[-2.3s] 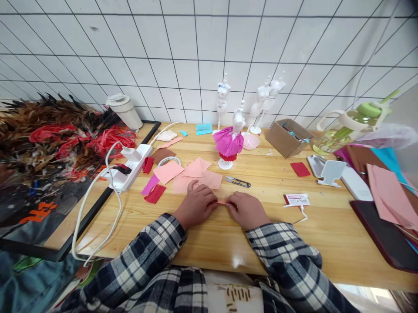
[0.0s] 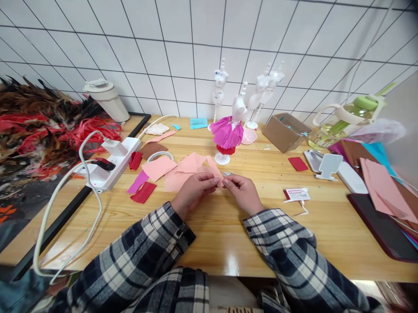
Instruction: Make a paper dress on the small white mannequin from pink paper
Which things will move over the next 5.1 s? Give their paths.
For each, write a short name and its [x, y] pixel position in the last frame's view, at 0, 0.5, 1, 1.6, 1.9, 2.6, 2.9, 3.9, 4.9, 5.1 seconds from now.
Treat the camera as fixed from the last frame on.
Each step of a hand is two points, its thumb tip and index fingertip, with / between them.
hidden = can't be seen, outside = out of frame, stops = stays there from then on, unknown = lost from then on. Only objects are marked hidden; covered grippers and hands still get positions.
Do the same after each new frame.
folded pink paper piece: [215, 170] [203, 166] [202, 167] [204, 171] [204, 171] [205, 172] stops
small metal thread snips: [228, 175] [237, 180] [233, 174] [219, 195] stops
left hand: [222, 181]/[220, 182] [213, 175]/[210, 176] [211, 175]/[208, 176] [213, 175]/[207, 176] [213, 176]/[207, 177] stops
right hand: [224, 181]/[222, 185] [237, 174]/[235, 173] [234, 176]/[234, 176] [218, 184]/[215, 194] [216, 184]/[215, 194] stops

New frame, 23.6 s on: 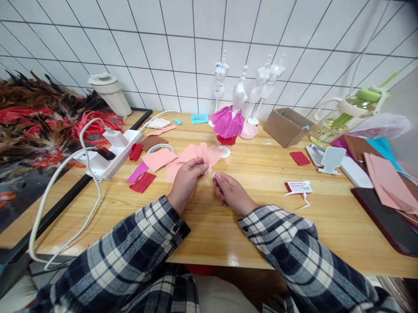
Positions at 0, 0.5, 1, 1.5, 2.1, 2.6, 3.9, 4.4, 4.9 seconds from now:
folded pink paper piece: [206, 156] [206, 157] [206, 157] [205, 157] [205, 156] [205, 156] [208, 164] [214, 166] [215, 167]
small metal thread snips: [215, 179] [214, 178] [213, 178] [214, 177] [215, 178] [215, 178] [229, 173] [231, 164] [235, 166]
left hand: [210, 166]/[206, 163] [211, 167]/[207, 163] [210, 168]/[206, 164] [210, 167]/[205, 164] [210, 166]/[205, 163] [210, 166]/[205, 164] [215, 169]/[211, 169] [216, 167]/[213, 173] [217, 170]/[218, 165]
right hand: [214, 173]/[216, 185] [214, 173]/[216, 186] [214, 175]/[216, 187] [214, 174]/[215, 186] [216, 173]/[216, 185] [214, 174]/[216, 185] [216, 174]/[218, 176] [225, 166]/[224, 173] [223, 170]/[226, 172]

